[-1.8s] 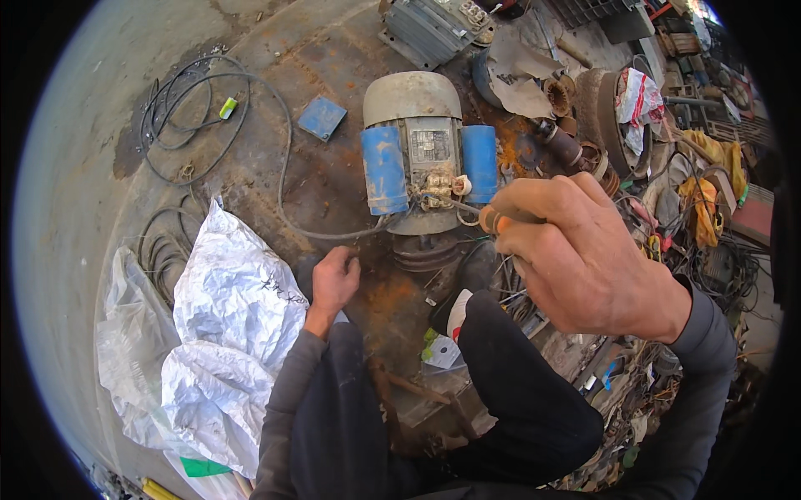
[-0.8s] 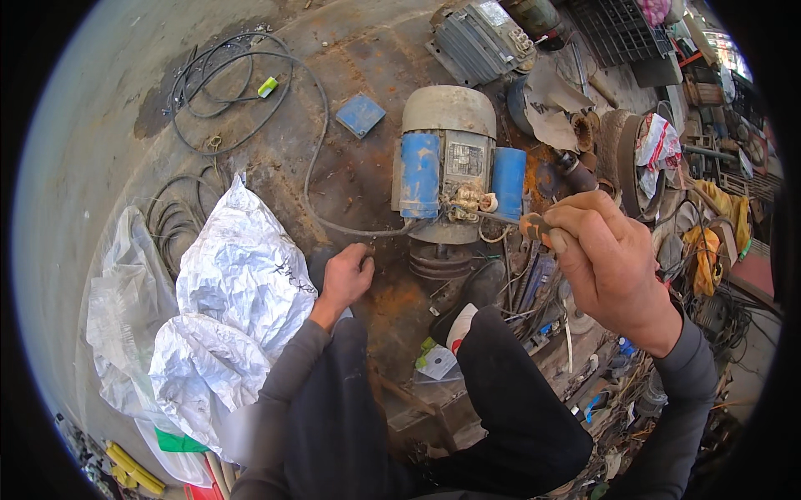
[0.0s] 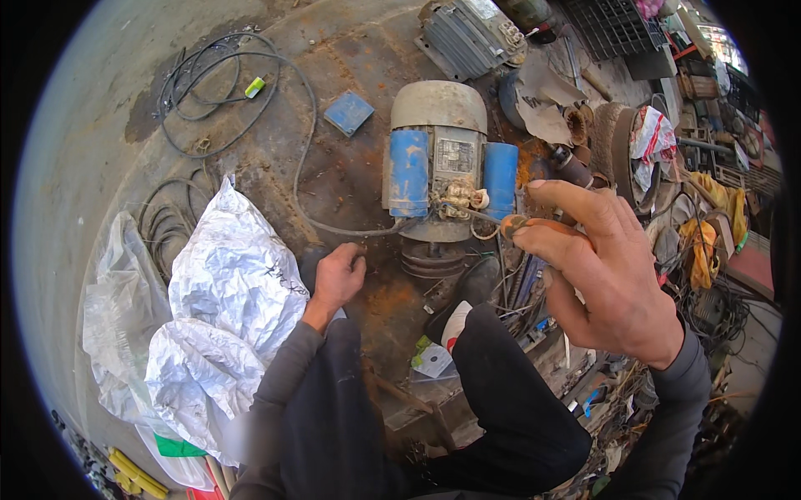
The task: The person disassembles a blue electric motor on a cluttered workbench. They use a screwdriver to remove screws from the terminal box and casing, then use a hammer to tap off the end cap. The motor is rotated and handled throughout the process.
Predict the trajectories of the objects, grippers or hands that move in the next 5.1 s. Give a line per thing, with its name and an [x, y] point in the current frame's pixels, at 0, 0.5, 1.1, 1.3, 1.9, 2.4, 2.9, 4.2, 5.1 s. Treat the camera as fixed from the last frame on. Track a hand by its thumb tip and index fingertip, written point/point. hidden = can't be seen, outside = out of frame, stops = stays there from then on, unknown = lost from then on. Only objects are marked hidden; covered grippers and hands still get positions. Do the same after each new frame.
orange and black screwdriver: [514, 227] [533, 218] [551, 209] [546, 207] [532, 219] [521, 219] [535, 209] [516, 220] [540, 217]
right hand: [554, 250]/[537, 225] [561, 233]/[553, 201] [588, 235]/[588, 210] [576, 228]/[579, 204] [546, 246]/[566, 223] [540, 263]/[542, 242] [552, 223]/[580, 211] [559, 275]/[551, 237] [558, 225]/[553, 231]

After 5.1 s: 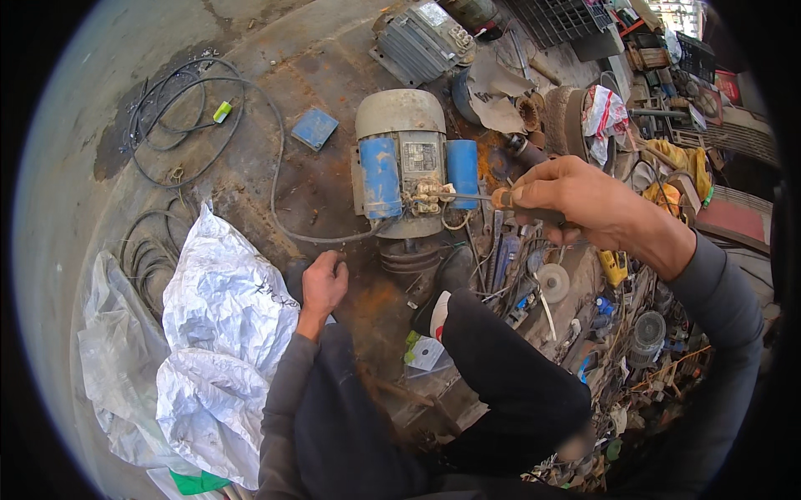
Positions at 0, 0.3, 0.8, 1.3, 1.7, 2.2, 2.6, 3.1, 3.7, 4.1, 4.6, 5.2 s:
orange and black screwdriver: [504, 200] [485, 198] [505, 207] [494, 210] [491, 197] [490, 198] [491, 197] [491, 186] hidden hidden hidden hidden
electric motor with two blue capacitors: [409, 171] [409, 171] [409, 171] [409, 171] [409, 171] [409, 171] [409, 171] [409, 171] [405, 174] [400, 177] [408, 199] [401, 202]
left hand: [341, 264]/[341, 259] [341, 264]/[341, 259] [341, 264]/[341, 259] [341, 264]/[341, 259] [342, 265]/[340, 260] [341, 265]/[338, 261] [341, 264]/[339, 259] [341, 265]/[338, 261] [378, 254]/[387, 260] [381, 257]/[386, 260] [306, 226]/[311, 227] [289, 160]/[310, 166]
right hand: [522, 205]/[518, 211] [525, 221]/[519, 208] [530, 228]/[536, 203] [521, 230]/[517, 216] [524, 220]/[510, 197] [518, 210]/[514, 193] [516, 214]/[506, 192] [522, 202]/[513, 179] [427, 107]/[437, 82] [391, 115]/[410, 92] [461, 150]/[482, 161] [470, 196]/[479, 215]

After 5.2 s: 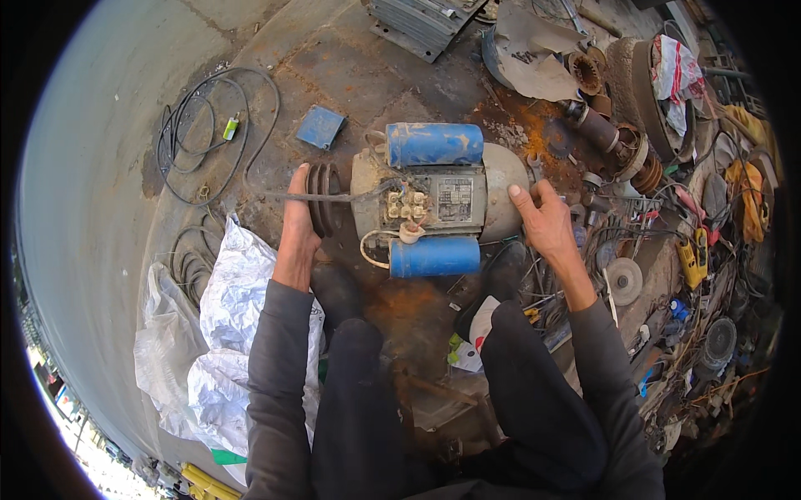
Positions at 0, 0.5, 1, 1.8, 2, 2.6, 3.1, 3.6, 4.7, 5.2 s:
orange and black screwdriver: hidden [622, 243] [599, 231] [576, 235] [571, 245] [558, 231] [570, 212] [564, 231] [542, 243] [554, 230]
electric motor with two blue capacitors: [428, 197] [432, 197] [432, 197] [432, 197] [429, 198] [429, 196] [428, 195] [406, 205] [429, 187] [429, 188]
left hand: [301, 165]/[327, 166] [312, 241]/[311, 233] [314, 241]/[313, 232] [326, 239]/[320, 230] [344, 234]/[325, 219] [348, 232]/[331, 221] [352, 232]/[333, 221] [378, 245]/[364, 222] [498, 202]/[502, 194] [497, 206]/[501, 195]
right hand: [511, 186]/[529, 207] [733, 237]/[698, 256] [693, 209]/[658, 236] [626, 219]/[602, 220] [586, 267]/[579, 236] [598, 271]/[579, 231] [598, 238]/[615, 219] [585, 237]/[612, 207] [575, 280]/[563, 258] [595, 263]/[574, 231]

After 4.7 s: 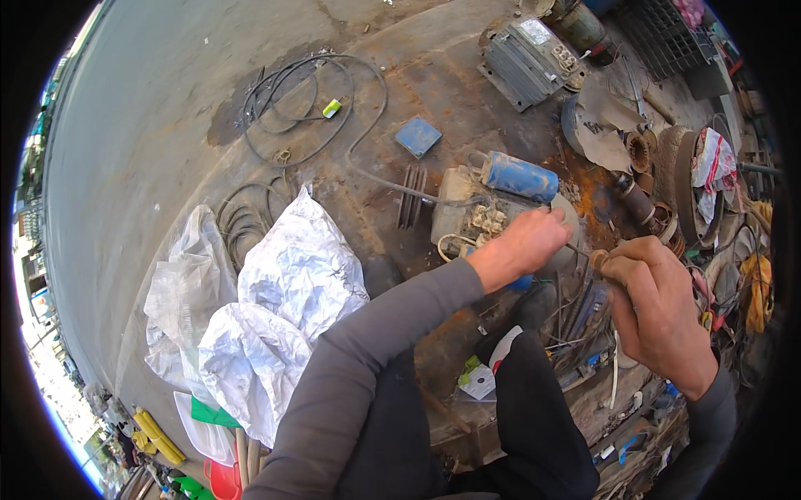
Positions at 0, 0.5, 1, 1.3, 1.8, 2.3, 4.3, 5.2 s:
orange and black screwdriver: [598, 260] [608, 252] [608, 251] [610, 247] [610, 247] [619, 258] [508, 115] [515, 90]
blue square terminal box cover: [418, 136] [418, 136] [418, 136] [418, 136] [418, 136] [418, 136] [418, 140] [430, 123]
left hand: [551, 241]/[555, 236] [549, 245]/[555, 236] [546, 248]/[553, 239] [545, 248]/[552, 239] [540, 252]/[554, 238] [538, 249]/[551, 238] [404, 149]/[403, 154] [428, 111]/[447, 110]
right hand: [615, 293]/[612, 270] [630, 283]/[623, 252] [638, 277]/[627, 249] [635, 280]/[630, 251] [637, 275]/[635, 246] [639, 315]/[640, 301] [443, 131]/[427, 107] [442, 141]/[434, 100]

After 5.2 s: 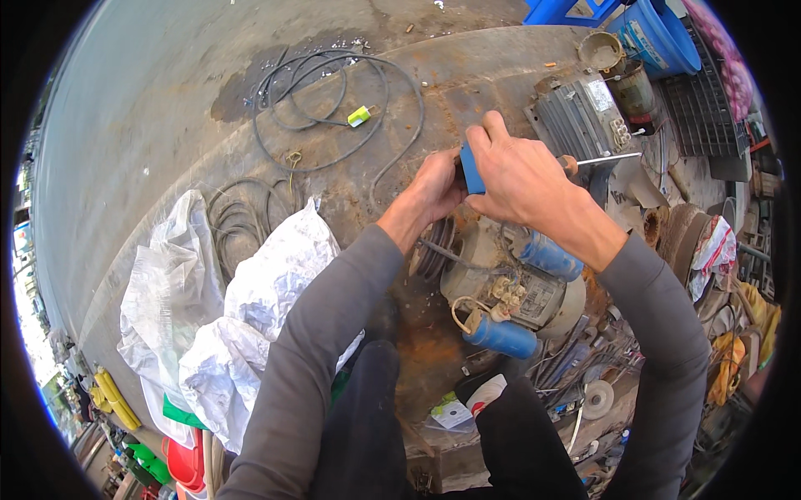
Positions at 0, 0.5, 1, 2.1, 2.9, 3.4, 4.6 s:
orange and black screwdriver: [573, 164] [580, 166] [575, 174] hidden [577, 406] [605, 373] [478, 363]
electric motor with two blue capacitors: [513, 285] [513, 285] [513, 285] [513, 285] [513, 285] [513, 285] [496, 282]
blue square terminal box cover: [471, 169] [474, 183] [473, 177] [493, 173] [504, 172] stops
small metal screws: hidden hidden hidden [446, 155] [480, 169] [499, 178] [499, 178]
left hand: [468, 150]/[488, 154] [471, 145]/[500, 154] [467, 141]/[491, 151] [438, 143]/[441, 142] [473, 157]/[479, 154] [464, 216]/[471, 205] [405, 199]/[425, 215]
right hand: [481, 195]/[485, 149] [491, 198]/[480, 161] [483, 200]/[478, 147] [512, 181]/[520, 149] [579, 352]/[587, 340] [638, 344]/[634, 338] [502, 327]/[503, 322]

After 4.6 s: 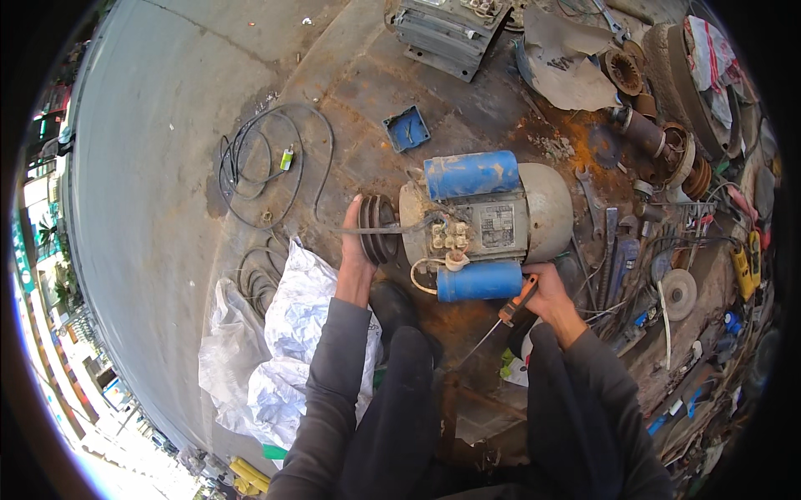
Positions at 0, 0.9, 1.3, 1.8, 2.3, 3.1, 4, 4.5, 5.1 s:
orange and black screwdriver: [511, 311] [515, 289] [502, 311] [520, 317] [610, 239] [556, 309] [552, 305] [546, 305] [556, 294]
electric motor with two blue capacitors: [476, 225] [466, 239] [460, 237] [460, 208] [452, 205] [446, 202] [449, 201] stops
left hand: [353, 199]/[381, 201] [480, 331]/[471, 274] [469, 313]/[475, 253] [445, 259]/[443, 208] [413, 224]/[405, 167] [409, 218]/[396, 175] [409, 222]/[400, 172] [412, 220]/[405, 180] [412, 226]/[405, 170]
right hand: [519, 264]/[519, 259] [515, 261]/[506, 255] [508, 273]/[500, 259] [522, 266]/[510, 250] [638, 225]/[639, 214] [570, 321]/[550, 312] [568, 313]/[545, 309] [553, 317]/[547, 303] [586, 298]/[567, 298]

